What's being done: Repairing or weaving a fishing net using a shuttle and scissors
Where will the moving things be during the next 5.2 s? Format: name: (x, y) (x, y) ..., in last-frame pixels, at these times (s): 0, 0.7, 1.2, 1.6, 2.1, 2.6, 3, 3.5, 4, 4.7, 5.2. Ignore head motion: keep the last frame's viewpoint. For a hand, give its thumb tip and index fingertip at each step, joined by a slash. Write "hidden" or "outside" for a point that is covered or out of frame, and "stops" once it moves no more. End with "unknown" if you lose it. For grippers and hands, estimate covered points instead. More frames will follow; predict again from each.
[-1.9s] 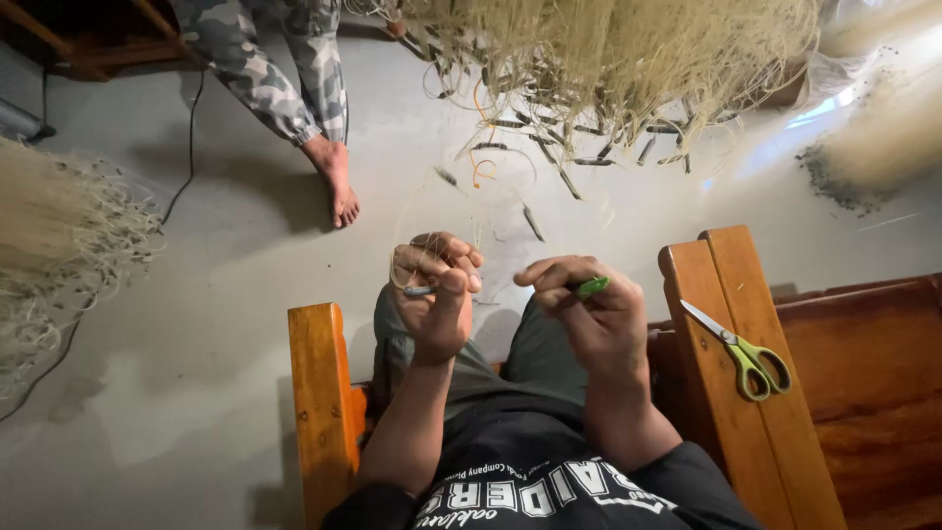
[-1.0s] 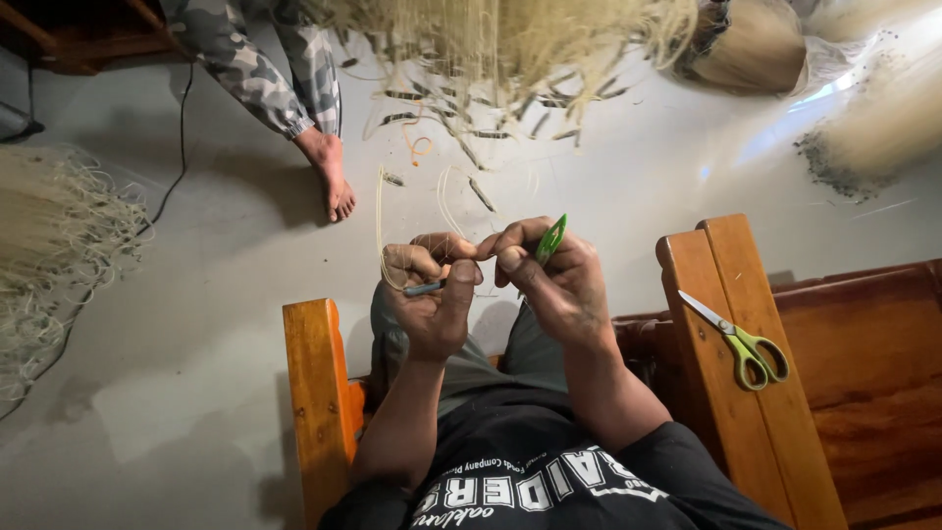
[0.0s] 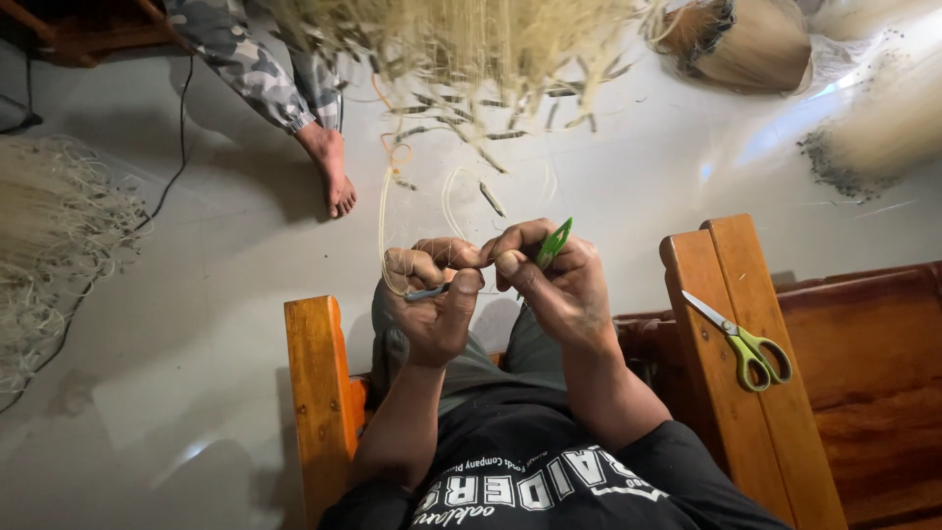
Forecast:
green netting shuttle: (552, 244) (511, 255) (500, 255) (501, 400) (525, 261) (791, 320) (802, 286) (778, 253) (628, 239) (511, 213) (484, 242)
pale fishing net with weighted line: (478, 59) (580, 67) (583, 55) (531, 50) (471, 50) (467, 57) (529, 53) (585, 57) (571, 63) (488, 54) (472, 57)
left hand: (471, 272)/(436, 282) (477, 261)/(437, 277) (513, 257)/(470, 277) (489, 232)/(454, 251) (489, 244)/(441, 266) (457, 231)/(428, 253) (440, 225)/(405, 257) (414, 219)/(385, 243) (457, 232)/(414, 256) (453, 245)/(414, 265) (450, 245)/(413, 265)
right hand: (497, 258)/(497, 262) (519, 250)/(509, 235) (509, 258)/(507, 232) (493, 426)/(475, 423) (529, 273)/(524, 258) (831, 385)/(902, 364) (854, 329)/(881, 301) (837, 277)/(850, 266) (643, 242)/(636, 233) (528, 219)/(521, 204) (500, 235)/(490, 229)

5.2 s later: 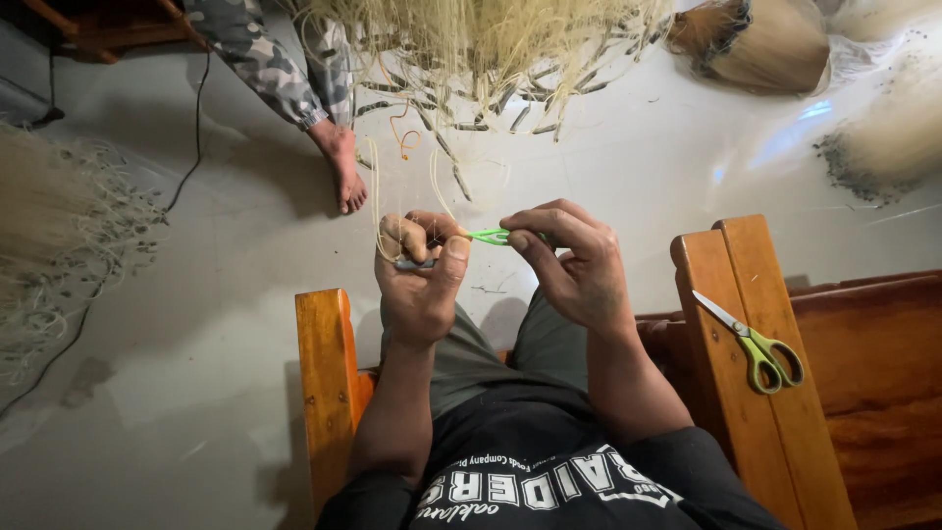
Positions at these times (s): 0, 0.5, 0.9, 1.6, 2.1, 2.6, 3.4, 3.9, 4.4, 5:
green netting shuttle: (495, 237) (493, 239) (498, 237) (563, 246) (713, 350) (527, 263) (533, 279) (522, 418) (493, 252) (502, 360)
pale fishing net with weighted line: (486, 52) (532, 59) (564, 62) (568, 60) (510, 62) (489, 75) (547, 81) (561, 87) (556, 78) (498, 73)
left hand: (460, 239)/(423, 259) (467, 243)/(429, 266) (475, 242)/(433, 268) (482, 236)/(441, 262) (466, 231)/(433, 256) (467, 241)/(426, 266) (449, 240)/(417, 263) (484, 299)/(432, 296) (420, 258)/(406, 281) (463, 253)/(451, 274)
right hand: (511, 230)/(500, 224) (510, 235)/(501, 230) (517, 241)/(503, 236) (574, 263)/(559, 208) (702, 357)/(708, 338) (502, 270)/(498, 288) (512, 274)/(517, 302) (516, 434)/(500, 397) (497, 249)/(503, 228) (518, 357)/(487, 327)

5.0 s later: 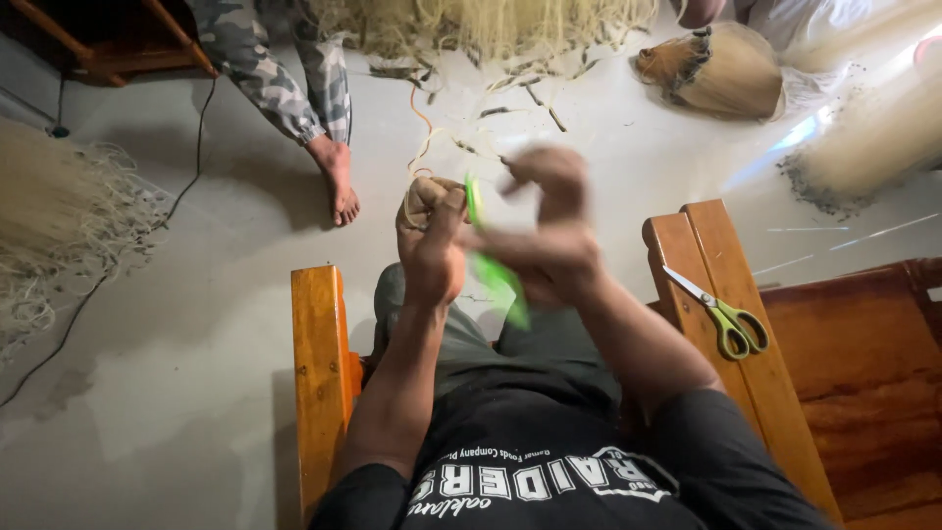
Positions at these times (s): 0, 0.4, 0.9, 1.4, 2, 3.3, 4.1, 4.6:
green netting shuttle: (490, 258) (571, 218) (558, 339) (601, 381) (556, 230) (563, 328) (501, 237) (498, 237)
pale fishing net with weighted line: (486, 37) (471, 51) (513, 72) (588, 78) (571, 69) (503, 100) (517, 110) (525, 112)
left hand: (457, 198)/(446, 220) (432, 194)/(423, 214) (493, 205)/(444, 240) (541, 256)/(499, 269) (494, 223)/(481, 237) (475, 205)/(429, 236) (404, 268)/(388, 254) (426, 274)/(418, 251)
right hand: (504, 252)/(478, 231) (547, 239)/(544, 213) (516, 331)/(503, 333) (644, 404)/(579, 330) (557, 239)/(566, 198) (523, 320)/(510, 321) (528, 233)/(516, 194) (501, 224)/(516, 204)

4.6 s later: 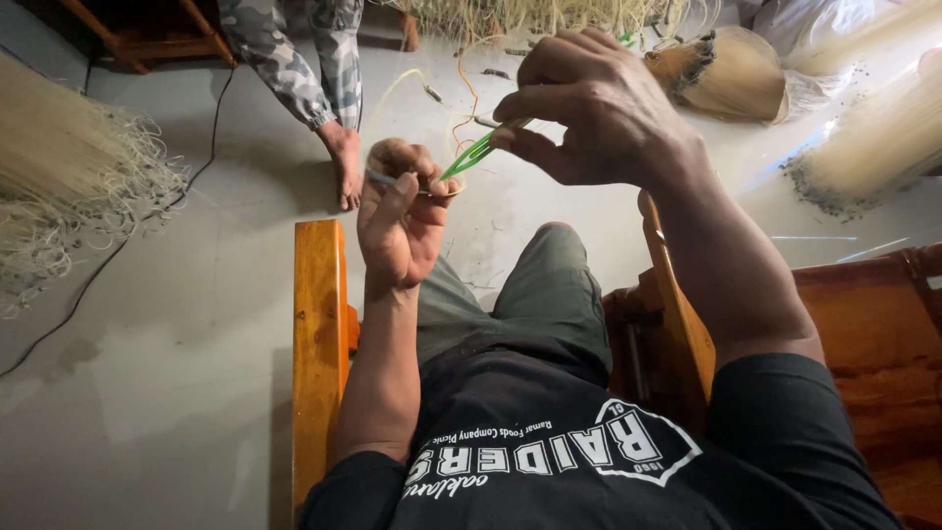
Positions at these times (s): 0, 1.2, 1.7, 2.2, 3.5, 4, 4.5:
green netting shuttle: (483, 147) (752, 156) (657, 278) (668, 149) (413, 151) (466, 76) (453, 135)
pale fishing net with weighted line: (508, 21) (490, 25) (494, 35) (511, 37) (517, 26) (496, 29) (505, 50)
left hand: (415, 180)/(409, 159) (419, 156)/(387, 166) (415, 154)/(395, 198) (404, 161)/(407, 189) (405, 153)/(412, 158) (401, 165)/(400, 178) (426, 185)/(402, 204)
right hand: (485, 133)/(500, 116) (749, 159)/(729, 144) (606, 278)/(607, 247) (656, 147)/(671, 116) (438, 144)/(408, 117) (488, 115)/(488, 84) (450, 162)/(475, 169)

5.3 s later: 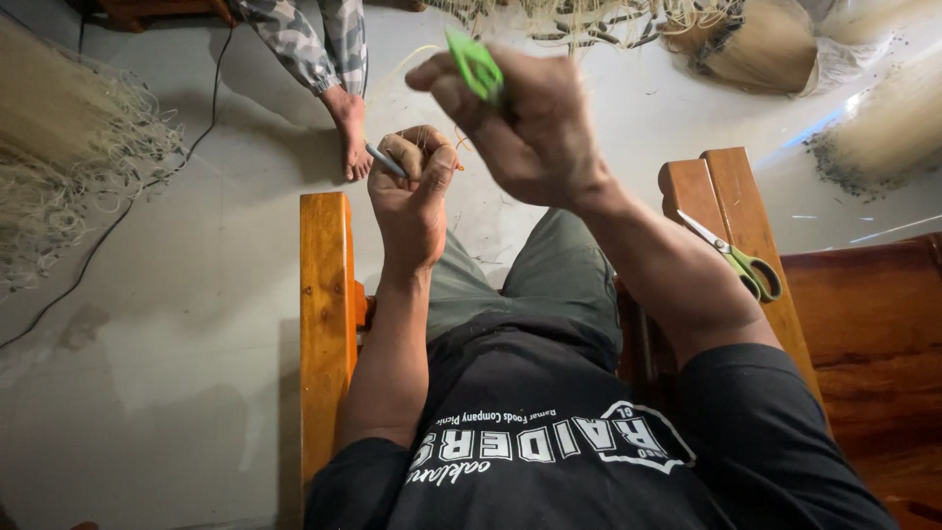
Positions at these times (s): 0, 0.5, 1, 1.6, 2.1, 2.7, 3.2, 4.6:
green netting shuttle: (475, 68) (471, 202) (477, 123) (717, 140) (550, 186) (580, 188) (514, 127) (544, 185)
pale fishing net with weighted line: (574, 18) (553, 8) outside outside (531, 2) outside outside outside
left hand: (452, 153)/(410, 186) (416, 132)/(415, 157) (416, 131)/(412, 144) (449, 129)/(453, 147) (460, 129)/(445, 163) (487, 136)/(448, 161) (444, 114)/(437, 146) (506, 131)/(463, 170)
right hand: (442, 82)/(420, 73) (485, 233)/(469, 176) (492, 118)/(501, 88) (721, 159)/(711, 112) (530, 205)/(522, 198) (544, 203)/(522, 194) (542, 121)/(533, 119) (519, 199)/(509, 188)

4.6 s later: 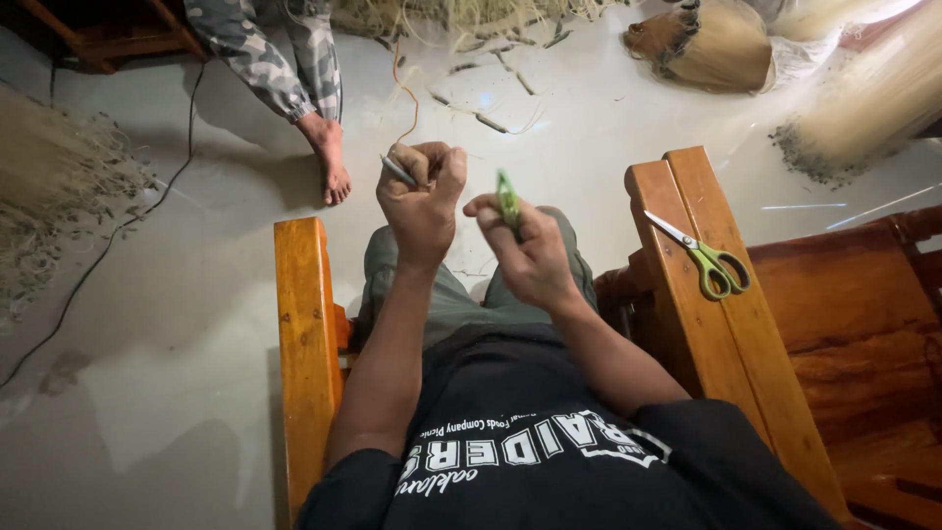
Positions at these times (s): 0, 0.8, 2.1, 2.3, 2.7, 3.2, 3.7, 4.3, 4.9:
green netting shuttle: (506, 200) (744, 255) (488, 187) (655, 205) (538, 173) (527, 192) (782, 191) (508, 221) (427, 195)
pale fishing net with weighted line: (464, 21) (516, 20) (484, 7) (468, 8) (468, 19) (504, 25) (523, 16) (492, 8) (469, 7)
left hand: (464, 152)/(425, 192) (433, 153)/(393, 180) (443, 143)/(439, 174) (438, 144)/(440, 170) (447, 159)/(438, 192) (466, 155)/(432, 196) (436, 166)/(414, 184) (474, 198)/(434, 184) (472, 188)/(450, 183)
right hand: (483, 215)/(472, 205) (730, 253)/(713, 215) (486, 183)/(486, 169) (612, 208)/(607, 187) (510, 200)/(502, 175) (489, 206)/(476, 205) (816, 197)/(811, 128) (511, 231)/(504, 215) (472, 204)/(473, 182)

